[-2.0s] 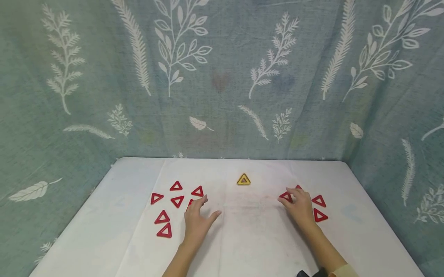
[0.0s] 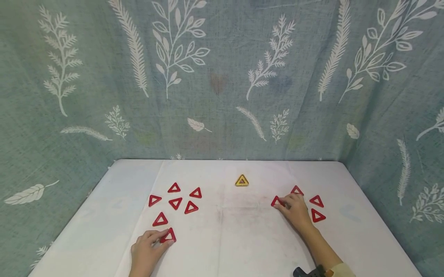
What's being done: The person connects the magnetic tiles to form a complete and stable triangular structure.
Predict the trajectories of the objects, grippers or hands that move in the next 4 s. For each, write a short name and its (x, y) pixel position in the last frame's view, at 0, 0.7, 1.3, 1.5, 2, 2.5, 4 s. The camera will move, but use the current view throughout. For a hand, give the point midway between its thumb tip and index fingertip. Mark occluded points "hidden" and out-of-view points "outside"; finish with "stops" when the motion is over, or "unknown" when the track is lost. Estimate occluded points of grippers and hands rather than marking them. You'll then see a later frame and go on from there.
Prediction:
red and yellow triangular magnetic tile: (169, 236) (178, 237) (185, 236) (190, 234) (200, 229) (208, 228) (238, 227)
red and yellow triangular magnetic tile: (277, 202) (273, 206) (267, 212) (266, 213) (263, 216) (260, 219) (251, 227)
left hand: (163, 235) (173, 236) (179, 235) (185, 232) (194, 228) (203, 226) (232, 225)
right hand: (268, 202) (264, 206) (258, 212) (257, 212) (253, 215) (250, 219) (241, 226)

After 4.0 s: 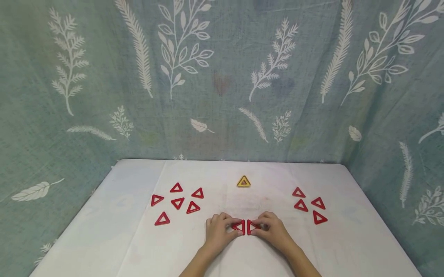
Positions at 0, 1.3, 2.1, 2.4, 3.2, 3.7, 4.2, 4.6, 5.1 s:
red and yellow triangular magnetic tile: (193, 208) (193, 208) (193, 208) (194, 208) (202, 211) (211, 215) (217, 222) (222, 227) (229, 229)
left hand: (233, 225) (216, 225) (191, 210) (187, 207) (196, 211) (204, 214) (211, 221) (216, 226) (223, 230)

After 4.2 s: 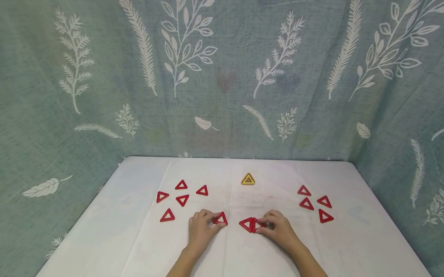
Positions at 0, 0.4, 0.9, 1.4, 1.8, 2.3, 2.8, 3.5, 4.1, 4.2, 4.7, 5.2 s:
red and yellow triangular magnetic tile: (221, 219) (226, 224) (233, 227) (239, 228) (239, 228) (240, 230) (240, 230) (240, 231) stops
red and yellow triangular magnetic tile: (168, 216) (168, 216) (168, 216) (168, 216) (168, 216) (168, 216) (168, 216) (168, 216) (168, 216) (167, 216) (171, 219) (176, 221)
left hand: (215, 218) (220, 224) (227, 228) (233, 228) (232, 228) (224, 225) (200, 216) (167, 213) (159, 213) (160, 215) (164, 218) (169, 219)

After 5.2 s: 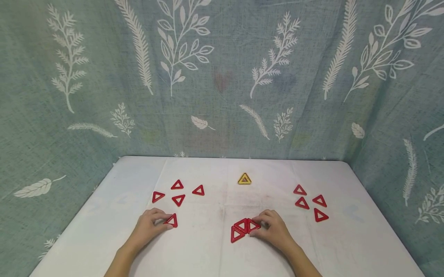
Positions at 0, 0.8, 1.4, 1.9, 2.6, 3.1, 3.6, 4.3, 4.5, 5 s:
red and yellow triangular magnetic tile: (236, 234) (236, 234) (236, 235) (237, 237) (238, 239) (238, 240) (238, 241) (242, 243) stops
red and yellow triangular magnetic tile: (172, 221) (189, 218) (201, 218) (211, 217) (225, 218) (230, 221) (232, 223) (233, 226) stops
left hand: (165, 220) (182, 217) (194, 216) (204, 217) (218, 217) (223, 220) (228, 227) stops

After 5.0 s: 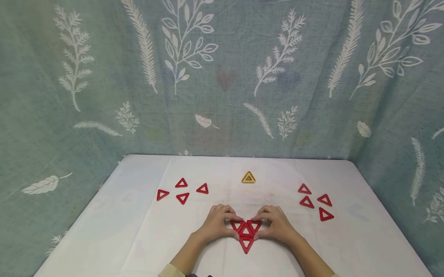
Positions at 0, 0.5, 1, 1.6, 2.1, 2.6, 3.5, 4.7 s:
right hand: (243, 227) (244, 226) (249, 222) (248, 224) (249, 226) (248, 224) (244, 229) (239, 236)

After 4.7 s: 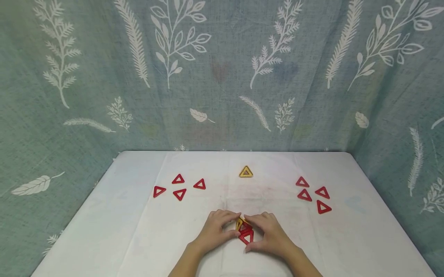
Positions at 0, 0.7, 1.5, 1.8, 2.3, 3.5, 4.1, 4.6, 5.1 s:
red and yellow triangular magnetic tile: (246, 229) (243, 228) (243, 228) (244, 227) (243, 228) (244, 222) (247, 211) (247, 198) (247, 189)
red and yellow triangular magnetic tile: (246, 222) (242, 224) (242, 223) (242, 222) (241, 223) (248, 219) (250, 208) (250, 196) (250, 186)
red and yellow triangular magnetic tile: (248, 238) (251, 229) (252, 228) (252, 227) (250, 226) (244, 223) (247, 212) (247, 199) (247, 189)
red and yellow triangular magnetic tile: (240, 223) (238, 228) (239, 229) (240, 228) (241, 228) (241, 219) (244, 208) (244, 196) (245, 186)
left hand: (233, 223) (230, 225) (230, 227) (231, 227) (231, 226) (233, 222) (235, 211) (236, 198) (236, 188)
right hand: (236, 232) (244, 229) (245, 229) (245, 228) (242, 225) (239, 224) (241, 212) (242, 199) (243, 189)

